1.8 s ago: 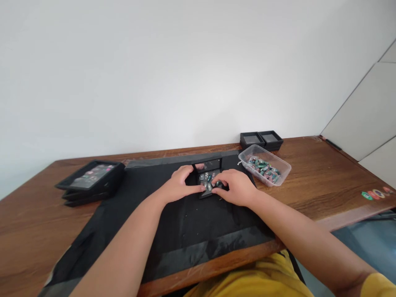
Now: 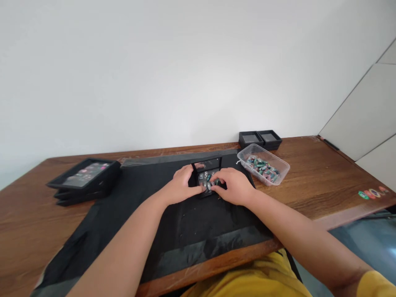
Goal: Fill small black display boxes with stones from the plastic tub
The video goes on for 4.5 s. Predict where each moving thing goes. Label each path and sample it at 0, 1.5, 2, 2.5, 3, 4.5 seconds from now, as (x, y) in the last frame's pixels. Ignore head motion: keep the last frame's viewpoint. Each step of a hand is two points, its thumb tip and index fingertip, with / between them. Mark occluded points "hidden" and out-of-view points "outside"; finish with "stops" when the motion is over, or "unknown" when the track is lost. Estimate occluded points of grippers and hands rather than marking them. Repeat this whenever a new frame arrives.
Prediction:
left hand: (204, 185)/(203, 166) (206, 186)/(204, 165) (203, 184)/(204, 165) (202, 182)/(204, 164) (202, 183)/(204, 164) (212, 184)/(204, 166)
right hand: (212, 187)/(211, 184) (214, 179)/(205, 182) (216, 179)/(206, 180) (212, 181)/(214, 182) (212, 182)/(214, 184) (219, 180)/(215, 180)

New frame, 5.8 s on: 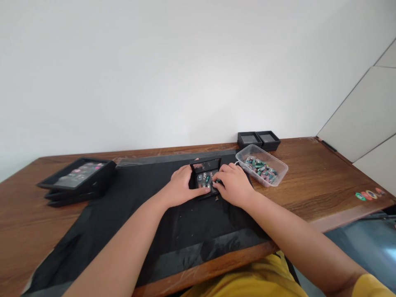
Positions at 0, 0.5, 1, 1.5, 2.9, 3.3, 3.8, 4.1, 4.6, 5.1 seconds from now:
left hand: (210, 188)/(202, 166) (209, 191)/(202, 166) (206, 193)/(201, 165) (206, 193)/(202, 164) (201, 188)/(200, 165) (204, 190)/(202, 165) (209, 192)/(202, 167) (210, 190)/(202, 167) (210, 190)/(201, 166) (203, 189)/(201, 166)
right hand: (214, 183)/(213, 182) (212, 184)/(214, 182) (219, 184)/(213, 184) (216, 185)/(212, 185) (210, 188)/(208, 185) (210, 189)/(210, 188) (213, 189)/(211, 190) (217, 185)/(214, 185) (214, 185)/(213, 186) (225, 183)/(219, 183)

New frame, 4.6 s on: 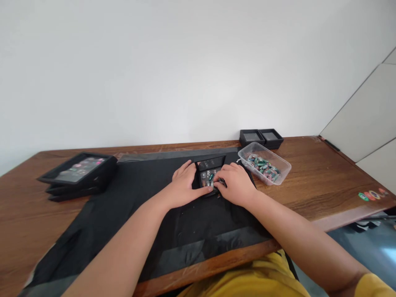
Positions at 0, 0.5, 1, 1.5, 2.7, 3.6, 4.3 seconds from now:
left hand: (212, 187)/(203, 163) (204, 186)/(202, 163) (205, 186)/(202, 163) (207, 183)/(203, 163) (209, 171)/(209, 163) (204, 167)/(201, 156) (203, 166)/(203, 164)
right hand: (216, 183)/(215, 184) (227, 180)/(220, 181) (224, 181)/(219, 181) (223, 179)/(222, 180) (225, 174)/(219, 173) (226, 178)/(223, 176) (222, 181)/(221, 179)

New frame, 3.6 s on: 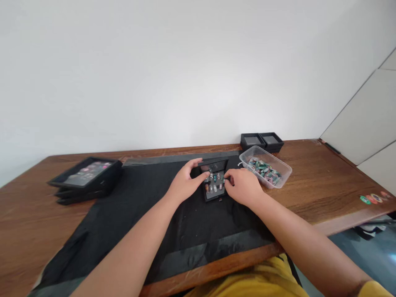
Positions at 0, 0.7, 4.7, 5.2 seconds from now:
left hand: (206, 170)/(203, 159) (205, 169)/(205, 167) unknown
right hand: (227, 181)/(225, 179) (224, 184)/(222, 182) (218, 181)/(218, 184) (214, 188)/(215, 188)

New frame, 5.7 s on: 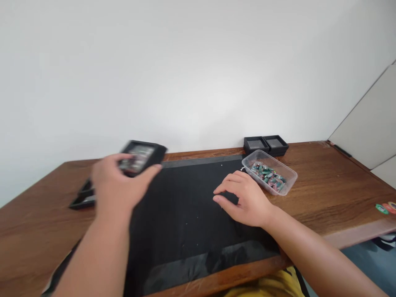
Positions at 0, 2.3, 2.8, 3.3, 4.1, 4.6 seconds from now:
black display box with green stones: hidden (124, 164) (111, 175) (99, 184) (89, 189) (89, 189)
black display box with pink stones: (139, 157) (159, 181) (159, 181) (159, 181) (148, 173) (154, 176)
black display box: (152, 161) (141, 189) (141, 189) (141, 189) (141, 189) hidden
left hand: (165, 166)/(145, 159) (140, 172)/(102, 144) unknown
right hand: (214, 197)/(215, 197) (211, 208)/(211, 207) (210, 211)/(210, 210) (210, 213)/(209, 210) (208, 216)/(208, 212) (208, 217)/(209, 213)

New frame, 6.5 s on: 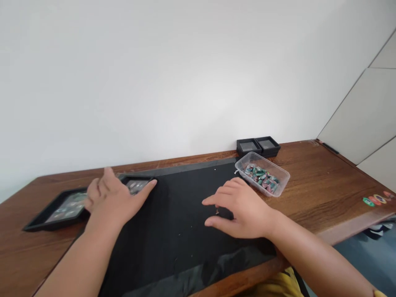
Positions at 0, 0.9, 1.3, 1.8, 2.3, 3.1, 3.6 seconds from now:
empty black display box: (267, 144) (265, 143) (266, 142) (266, 144) (247, 145) (215, 193) (211, 196)
right hand: (203, 220)/(204, 204) (258, 149)/(279, 129) (263, 148)/(273, 140) (271, 152)/(270, 148) (250, 150)/(257, 151) (222, 204)/(225, 195) (213, 208)/(220, 198)

